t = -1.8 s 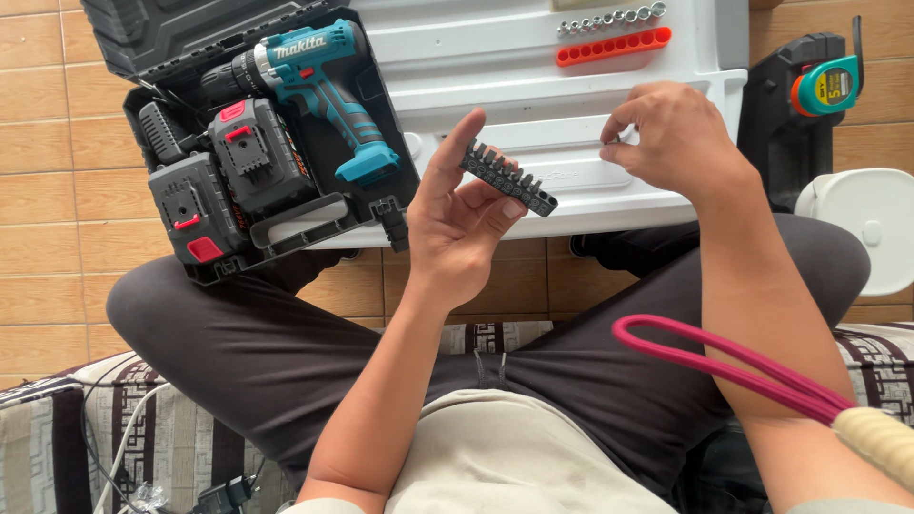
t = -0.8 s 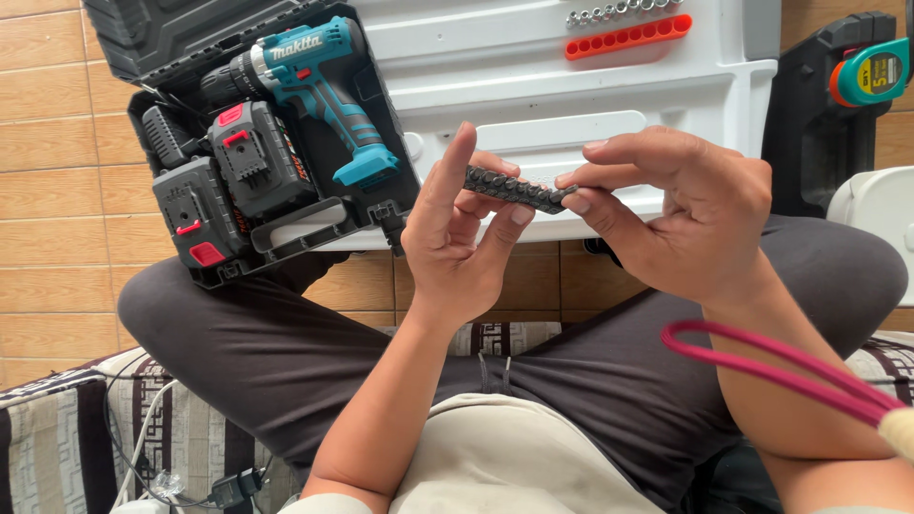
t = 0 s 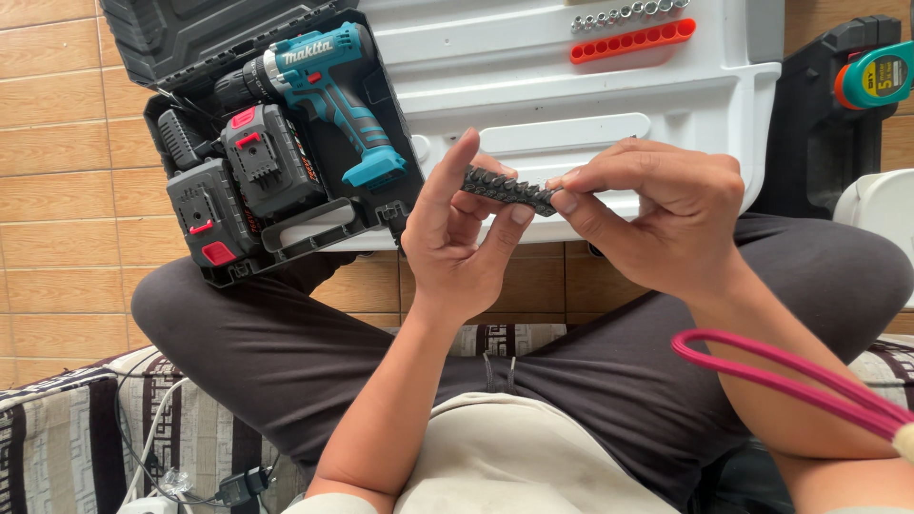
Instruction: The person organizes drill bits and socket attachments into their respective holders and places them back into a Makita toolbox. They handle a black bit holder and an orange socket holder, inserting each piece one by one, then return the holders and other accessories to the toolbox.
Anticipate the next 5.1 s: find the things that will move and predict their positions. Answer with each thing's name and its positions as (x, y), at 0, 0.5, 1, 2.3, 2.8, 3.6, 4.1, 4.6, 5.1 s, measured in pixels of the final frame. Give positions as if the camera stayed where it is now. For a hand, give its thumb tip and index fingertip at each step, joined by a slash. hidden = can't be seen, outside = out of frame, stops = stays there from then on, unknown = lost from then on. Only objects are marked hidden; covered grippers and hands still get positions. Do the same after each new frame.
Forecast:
black bit holder: (508, 190) (519, 186) (510, 184) (517, 162) (495, 165) (498, 170) (502, 168) (507, 174) (507, 177)
metal screwdriver bit: (551, 190) (567, 182) (550, 179) (555, 142) (533, 151) (537, 167) (548, 165) (553, 176) (552, 176)
metal screwdriver bit: (634, 147) (634, 147) (634, 147) (634, 147) (634, 147) (639, 59) (616, 109) (581, 163) (615, 139)
left hand: (528, 210)/(472, 142) (534, 203)/(476, 126) (525, 202)/(467, 119) (486, 178)/(469, 119) (509, 170)/(483, 125) (509, 180)/(461, 133) (519, 179)/(466, 128) (523, 185)/(476, 141) (522, 187)/(474, 142)
right hand: (560, 191)/(568, 180) (537, 201)/(570, 163) (537, 210)/(560, 172) (566, 172)/(574, 147) (637, 136)/(640, 109) (633, 72)/(662, 31) (613, 114)/(653, 61) (590, 168)/(596, 140) (633, 145)/(632, 120)

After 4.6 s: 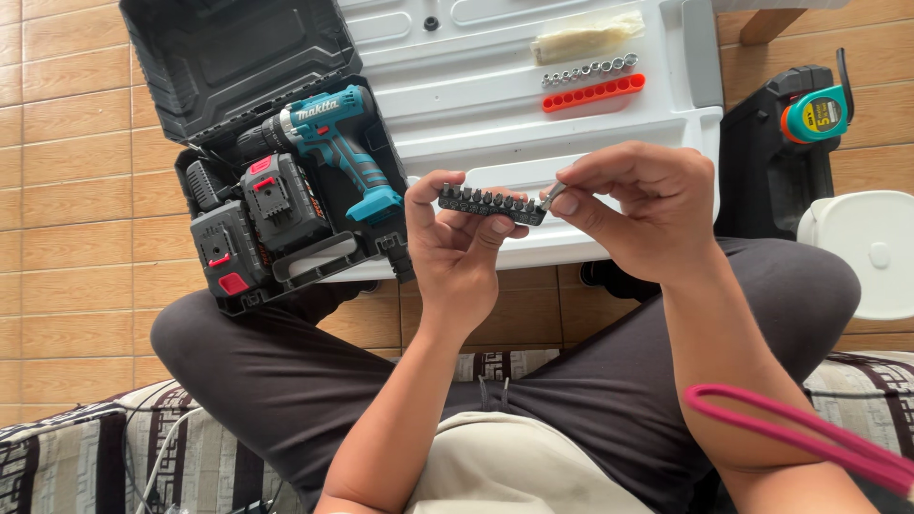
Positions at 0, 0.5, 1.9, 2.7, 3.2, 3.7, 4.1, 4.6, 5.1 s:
black bit holder: (491, 206) (491, 207) (483, 209) (486, 205) (485, 203) (477, 198) (513, 174) stops
metal screwdriver bit: (530, 206) (529, 206) (523, 210) (526, 199) (524, 194) (514, 191) (523, 182) (533, 171) (543, 161)
metal screwdriver bit: (553, 194) (579, 174) (533, 209) (533, 197) (532, 194) (523, 194) (530, 184) (540, 173) (549, 161)
left hand: (505, 215)/(463, 179) (505, 217)/(462, 179) (498, 216)/(456, 183) (497, 216)/(453, 184) (497, 214)/(452, 182) (490, 205)/(442, 171) (460, 196)/(454, 176) (466, 199)/(460, 181) (472, 193)/(461, 161)
right hand: (561, 198)/(564, 175) (595, 178)/(592, 158) (540, 210)/(550, 206) (515, 227)/(542, 187) (515, 214)/(544, 187) (512, 223)/(531, 187) (542, 180)/(544, 169) (549, 173)/(550, 160) (552, 174)/(552, 147)

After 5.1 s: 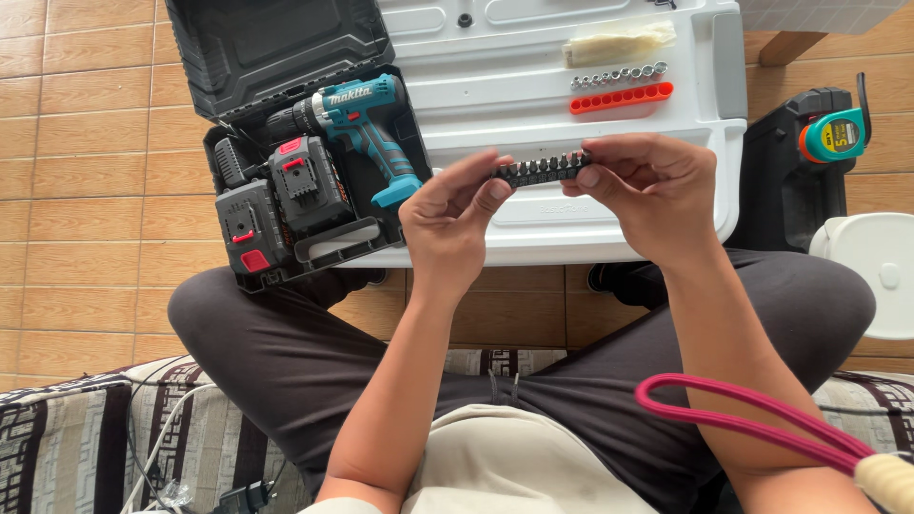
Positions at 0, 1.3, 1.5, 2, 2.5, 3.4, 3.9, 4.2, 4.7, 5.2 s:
black bit holder: (541, 171) (366, 150) (344, 147) (313, 146) (286, 108) stops
orange socket holder: (621, 99) (621, 99) (621, 99) (621, 99) (621, 99) (621, 99) (621, 99) (621, 99) (631, 86) (593, 100)
left hand: (502, 185)/(494, 153) (280, 196)/(279, 176) (289, 196)/(286, 175) (261, 159)/(263, 141) (258, 113)/(243, 101) (448, 183)/(462, 184) (561, 146)/(556, 134) (569, 76)/(562, 58) (590, 106)/(580, 92) (577, 104)/(572, 87)
right hand: (582, 171)/(584, 146) (334, 162)/(304, 136) (348, 144)/(343, 125) (322, 136)/(327, 126) (288, 100)/(298, 88) (502, 211)/(503, 199) (663, 116)/(675, 93) (694, 73)/(706, 55) (664, 94)/(674, 65) (631, 127)/(636, 112)

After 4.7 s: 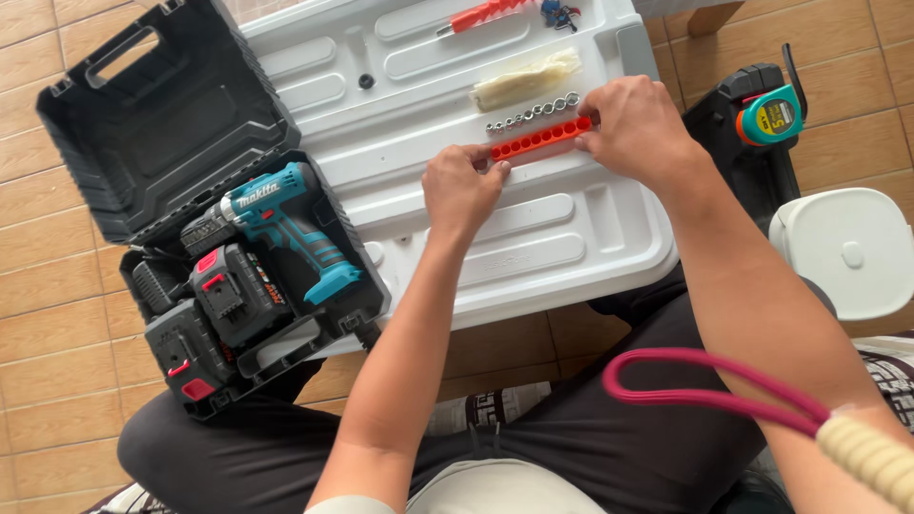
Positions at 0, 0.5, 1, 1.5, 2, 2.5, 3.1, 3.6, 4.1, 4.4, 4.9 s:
orange socket holder: (541, 138) (504, 165) (457, 224) (453, 279) (457, 310) (464, 343) (475, 346) (452, 341) (462, 329) (475, 335) (449, 296)
chrome socket: (490, 130) (490, 130) (477, 146) (462, 164) (484, 234) (482, 290) (466, 305) (457, 301) (484, 323) (495, 329) (417, 249)
left hand: (508, 162)/(495, 148) (491, 169)/(484, 150) (434, 229)/(434, 202) (428, 267)/(421, 223) (441, 296)/(436, 256) (445, 335)/(436, 277) (464, 343)/(444, 290) (450, 328)/(445, 287) (463, 341)/(467, 309) (471, 350)/(479, 332) (433, 291)/(399, 242)
right hand: (575, 140)/(579, 109) (547, 187)/(549, 168) (483, 140)/(481, 115) (467, 165)/(463, 155) (489, 237)/(521, 205) (497, 287)/(498, 274) (487, 292)/(480, 290) (478, 306)/(463, 289) (492, 330)/(461, 307) (502, 333)/(475, 315) (505, 163)/(494, 138)

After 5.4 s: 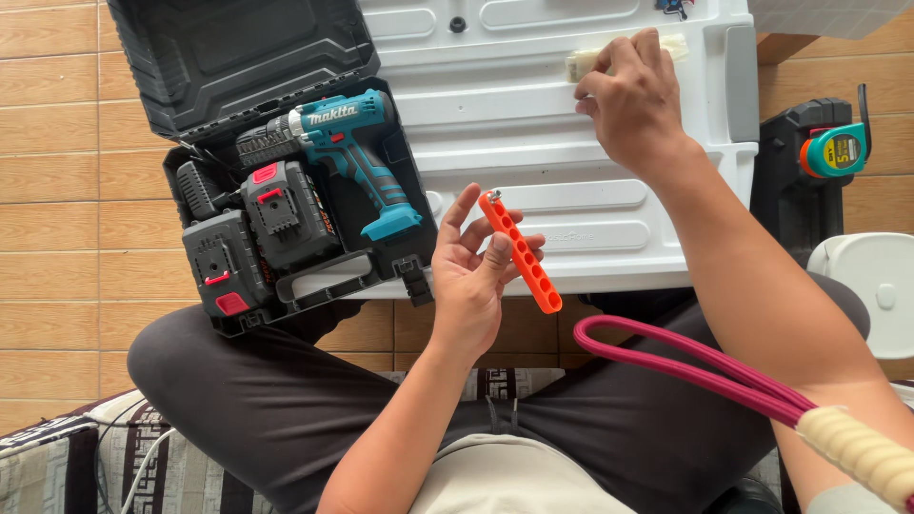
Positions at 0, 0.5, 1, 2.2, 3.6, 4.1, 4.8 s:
orange socket holder: (520, 253) (561, 253) (596, 268) (589, 272) (581, 293) (558, 288) (524, 257)
chrome socket: (494, 194) (546, 181) (587, 197) (579, 210) (615, 257) (585, 244) (489, 213)
chrome socket: (628, 158) (649, 202) (694, 217) (656, 229) (609, 271) (581, 259) (496, 224)
left hand: (503, 233)/(479, 187) (553, 242)/(521, 163) (592, 255)/(561, 168) (579, 265)/(560, 183) (580, 292)/(594, 265) (565, 282)/(570, 255) (500, 245)/(502, 212)
right hand: (580, 96)/(581, 94) (660, 207)/(662, 192) (678, 231)/(759, 128) (655, 241)/(663, 215) (619, 270)/(614, 258) (588, 265)/(587, 255) (603, 121)/(598, 108)

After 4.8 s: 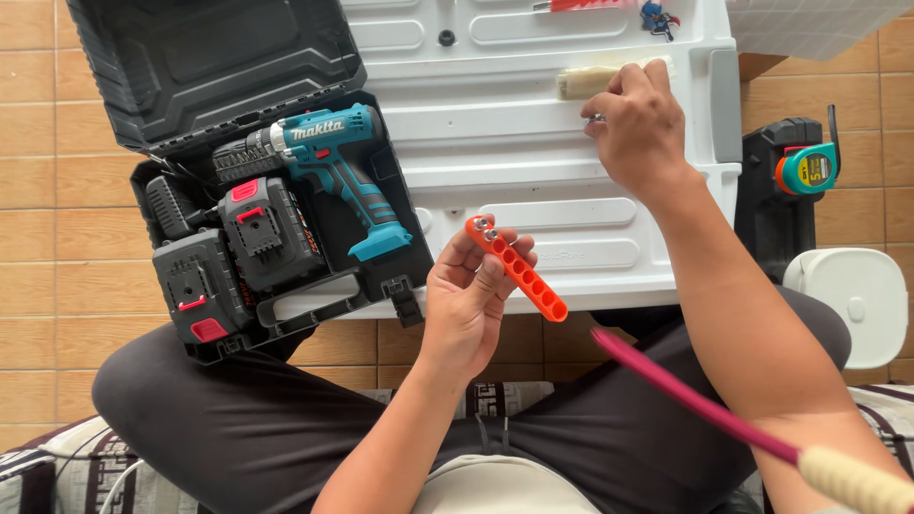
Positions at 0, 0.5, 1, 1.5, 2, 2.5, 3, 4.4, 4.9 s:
orange socket holder: (517, 268) (515, 278) (533, 379) (512, 381) (496, 387) (508, 387) (509, 419) (527, 401) (532, 419)
chrome socket: (481, 224) (477, 222) (498, 314) (481, 317) (471, 320) (501, 326) (531, 359) (544, 357) (553, 362)
chrome socket: (490, 236) (488, 236) (510, 332) (494, 335) (481, 338) (507, 341) (530, 373) (543, 370) (552, 377)
chrome socket: (596, 119) (610, 240) (637, 429) (613, 419) (579, 393) (509, 419) (523, 427) (540, 411) (549, 425)
left hand: (493, 257)/(495, 222) (487, 264)/(492, 218) (502, 368)/(512, 302) (485, 374)/(494, 310) (469, 380)/(479, 309) (491, 390)/(494, 327) (499, 410)/(506, 372) (516, 390)/(532, 352) (519, 392)/(522, 373)
right hand: (591, 128)/(587, 115) (597, 243)/(613, 210) (604, 375)/(649, 357) (610, 372)/(622, 360) (585, 368)/(590, 338) (528, 381)/(537, 365) (547, 396)/(544, 374) (551, 387)/(550, 372) (549, 403)/(549, 392)

